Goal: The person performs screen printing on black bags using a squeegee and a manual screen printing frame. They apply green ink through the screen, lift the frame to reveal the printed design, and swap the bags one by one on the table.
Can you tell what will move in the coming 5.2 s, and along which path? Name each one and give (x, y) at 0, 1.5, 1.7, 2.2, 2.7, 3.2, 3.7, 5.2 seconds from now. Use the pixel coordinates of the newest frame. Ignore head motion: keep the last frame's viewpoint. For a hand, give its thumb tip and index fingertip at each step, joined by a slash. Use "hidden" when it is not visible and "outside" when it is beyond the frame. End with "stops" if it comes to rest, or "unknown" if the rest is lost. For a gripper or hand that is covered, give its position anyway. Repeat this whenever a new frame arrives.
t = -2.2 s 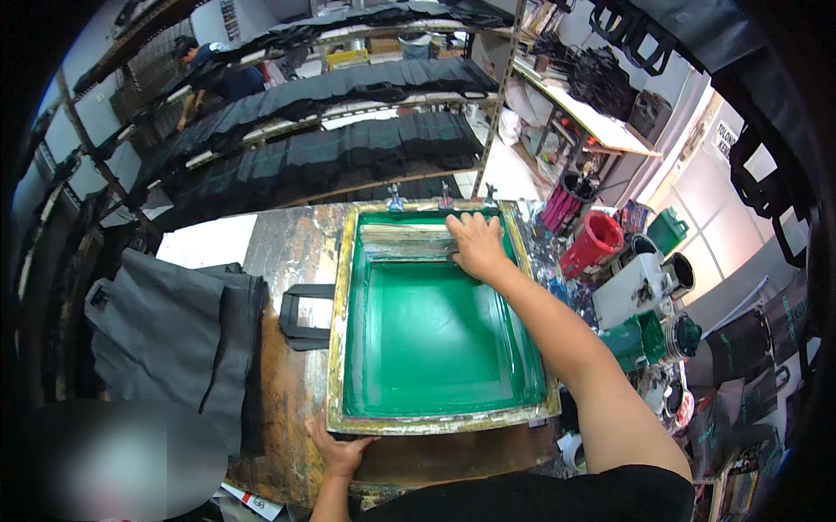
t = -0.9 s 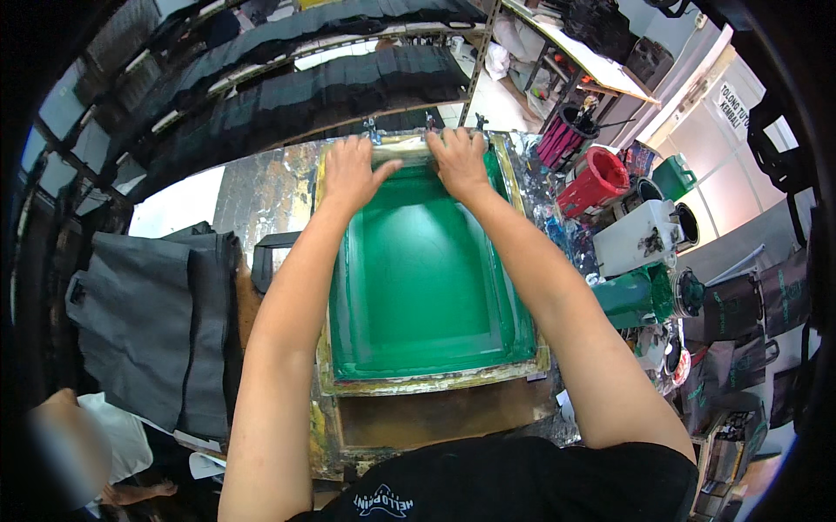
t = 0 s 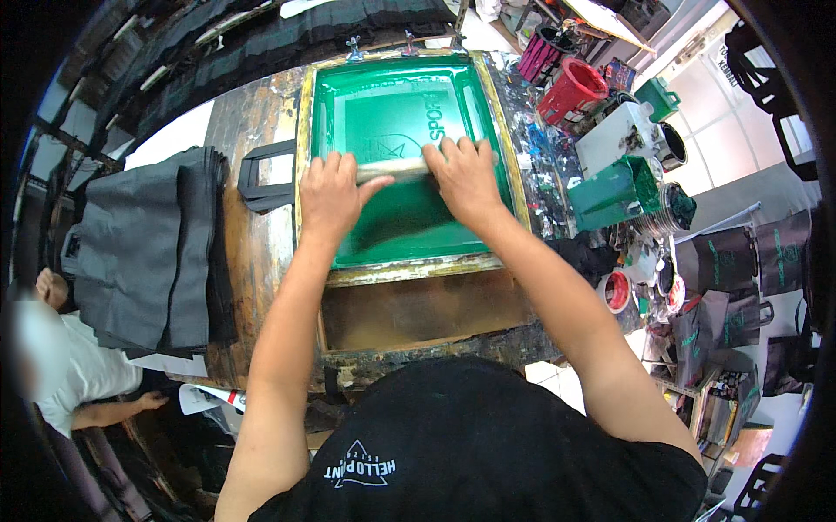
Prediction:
wooden squeegee: (396, 170) (375, 29) outside outside outside outside outside outside
screen printing frame with green mesh: (408, 157) (411, 88) (411, 44) (418, 33) (386, 33) (341, 36) (339, 37) (417, 27)
black tote bag: (265, 179) (265, 179) (401, 171) (391, 151) (200, 229) (95, 326) stops
black tote bag: (146, 251) (146, 251) (146, 251) (146, 251) (146, 251) (146, 251) (145, 240) (380, 182)
left hand: (388, 181)/(347, 175) (302, 182)/(230, 167) (317, 244)/(275, 225) (262, 160)/(257, 136) (91, 276)/(88, 263) (250, 246)/(238, 233) (214, 258)/(213, 258) (433, 242)/(399, 191)
right hand: (445, 172)/(432, 153) (422, 35)/(455, 2) outside outside outside outside outside outside

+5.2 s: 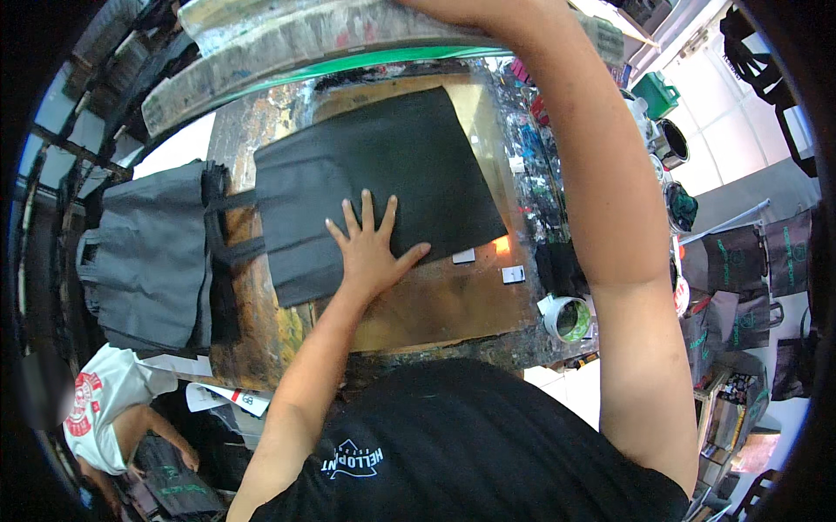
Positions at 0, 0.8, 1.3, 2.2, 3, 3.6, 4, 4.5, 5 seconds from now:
wooden squeegee: (287, 16) (290, 25) (384, 205) (377, 112) (376, 75) (379, 89) (383, 141) (396, 251) (404, 259)
screen printing frame with green mesh: (366, 46) (366, 48) (395, 151) (398, 179) (397, 169) stops
black tote bag: (372, 189) (402, 175) (262, 185) stops
left hand: (424, 248)/(390, 198) (436, 222)/(394, 167) (333, 280)/(294, 249) (342, 306)/(289, 273) (325, 198)/(280, 149) (372, 92)/(336, 88) (374, 151)/(336, 149) (391, 258)/(347, 256) (334, 296)/(292, 269)
right hand: outside outside (435, 214)/(422, 175) (412, 123)/(403, 91) (406, 80)/(394, 56) (406, 93)/(403, 70) (417, 138)/(410, 127) (440, 243)/(430, 231) (439, 271)/(417, 249)

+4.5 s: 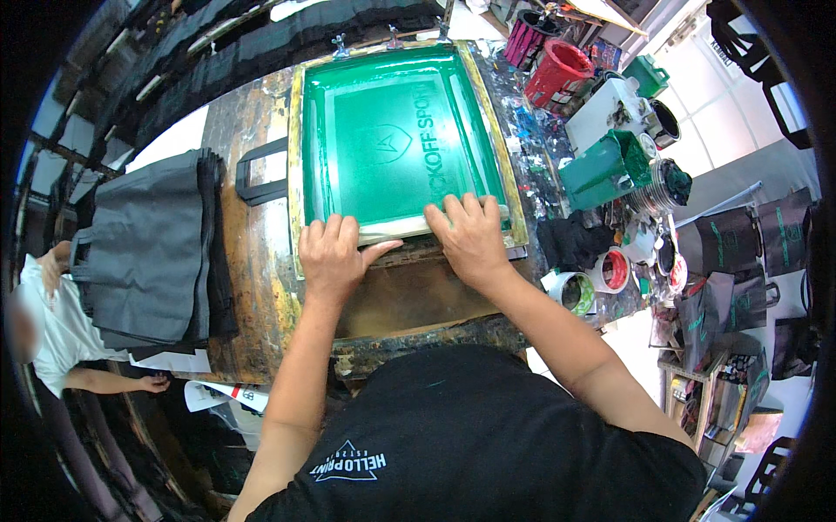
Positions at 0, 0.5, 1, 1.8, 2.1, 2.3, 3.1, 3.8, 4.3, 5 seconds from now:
wooden squeegee: (398, 230) (407, 237) (373, 110) outside outside outside outside outside outside outside
screen printing frame with green mesh: (398, 150) (398, 148) (399, 132) (365, 17) (356, 22) (365, 19) (370, 22) (363, 28) (351, 26) (357, 17)
black tote bag: (259, 174) (259, 174) (259, 174) (378, 148) (251, 188) (195, 234) hidden hidden hidden hidden
black tote bag: (144, 248) (144, 248) (144, 248) (144, 248) (144, 248) (144, 248) (144, 248) (148, 247) (155, 238) (383, 186)
left hand: (393, 237)/(349, 236) (334, 282)/(290, 255) (261, 197)/(216, 180) (257, 171)/(257, 157) (127, 205)/(129, 187) (96, 269)/(98, 252) (68, 398)/(64, 418) (219, 278)/(200, 277) (214, 247)/(210, 247) (433, 227)/(395, 191)
right hand: (442, 221)/(433, 209) (442, 250)/(420, 227) (409, 124)/(416, 71) outside outside outside outside outside outside outside

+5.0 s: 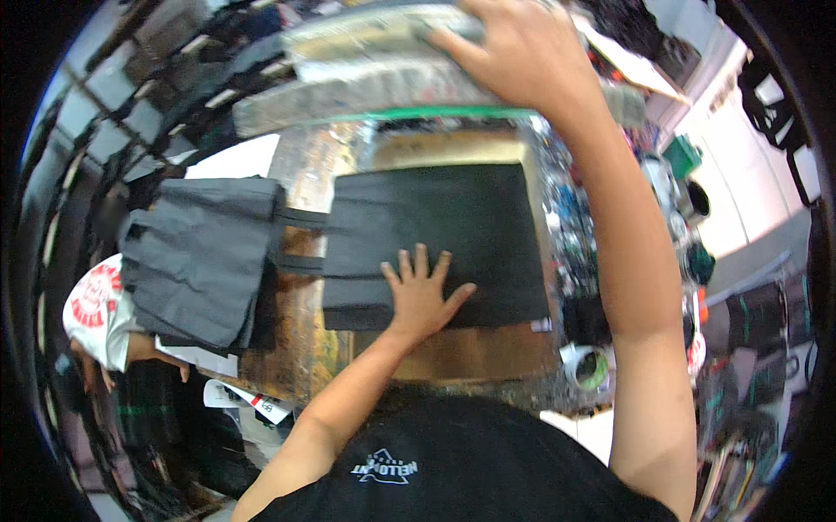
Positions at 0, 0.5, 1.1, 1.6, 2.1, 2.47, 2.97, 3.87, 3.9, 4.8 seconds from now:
wooden squeegee: (398, 43) (372, 48) (373, 69) (427, 237) (438, 271) (434, 172) (430, 119) (437, 148) (437, 149) (442, 281)
screen printing frame with green mesh: (425, 91) (449, 100) (438, 104) (440, 207) (445, 215) (447, 221) (446, 216) stops
black tote bag: (431, 245) (438, 234) (447, 220) (319, 211) stops
right hand: (437, 38)/(463, 2) (430, 23)/(468, 13) (424, 27)/(472, 21) (492, 246)/(472, 210) (485, 274)/(472, 253) (474, 172)/(460, 155) (459, 126)/(451, 102) (465, 147)/(455, 133) (465, 151)/(455, 136) (479, 290)/(469, 271)

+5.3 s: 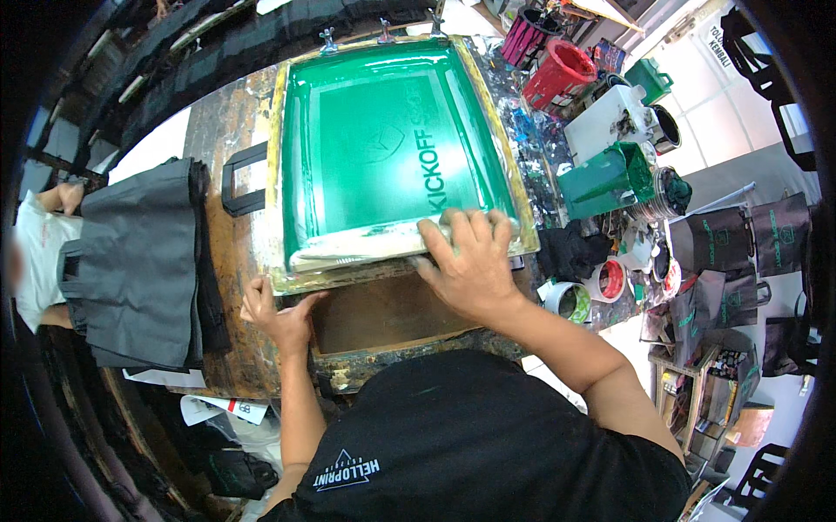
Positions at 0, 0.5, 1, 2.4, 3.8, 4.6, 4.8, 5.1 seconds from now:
wooden squeegee: (392, 243) outside outside outside outside outside outside outside
screen printing frame with green mesh: (395, 154) (369, 46) (367, 11) (336, 18) (334, 23) (347, 12) (345, 21) (363, 8)
black tote bag: (243, 180) (243, 180) (390, 156) (59, 417) stops
black tote bag: (137, 265) (137, 265) (137, 265) (137, 265) (126, 268) (283, 189) (322, 170) (339, 168)
left hand: (318, 290)/(275, 274) (261, 178)/(194, 165) (294, 221)/(278, 194) (71, 424)/(67, 436) (171, 233)/(165, 237) (395, 132)/(387, 126) (448, 168)/(432, 136) (379, 242)/(362, 207)
right hand: (424, 262)/(422, 225) outside outside outside outside outside outside outside

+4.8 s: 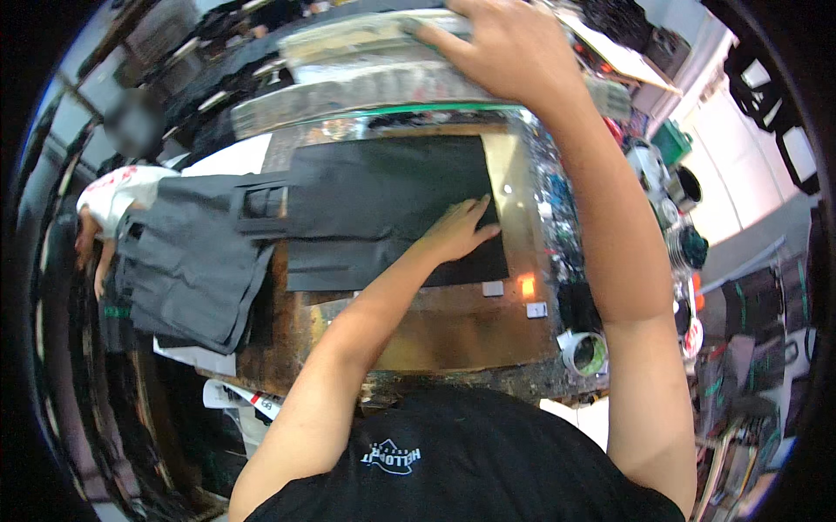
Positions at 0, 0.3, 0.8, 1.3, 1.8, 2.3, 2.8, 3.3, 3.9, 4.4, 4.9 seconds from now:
wooden squeegee: (398, 42) (396, 42) (382, 43) (392, 46) (426, 219) (433, 264) (427, 163) (423, 114) (429, 121) (431, 150) (434, 260)
screen printing frame with green mesh: (418, 89) (435, 82) (433, 84) (434, 85) (436, 184) (444, 201) (442, 215) (441, 215) (444, 206) stops
black tote bag: (385, 211) (401, 212) (445, 209) (445, 212) (314, 205) stops
left hand: (494, 225)/(484, 195) (425, 282)/(415, 249) (468, 271)/(459, 238) (460, 264)/(438, 227) (364, 275)/(335, 245) (380, 315)/(334, 274) (380, 325)/(331, 284) (376, 326)/(327, 285) (420, 124)/(394, 110) (421, 157)/(391, 151) (428, 270)/(392, 263)
right hand: (412, 24)/(472, 26) (404, 3)/(465, 23) (409, 8)/(468, 14) (404, 20)/(469, 28) (479, 235)/(475, 199) (480, 280)/(471, 246) (462, 174)/(450, 145) (452, 123)/(447, 96) (456, 119)/(447, 106) (460, 153)/(451, 140) (473, 262)/(466, 251)

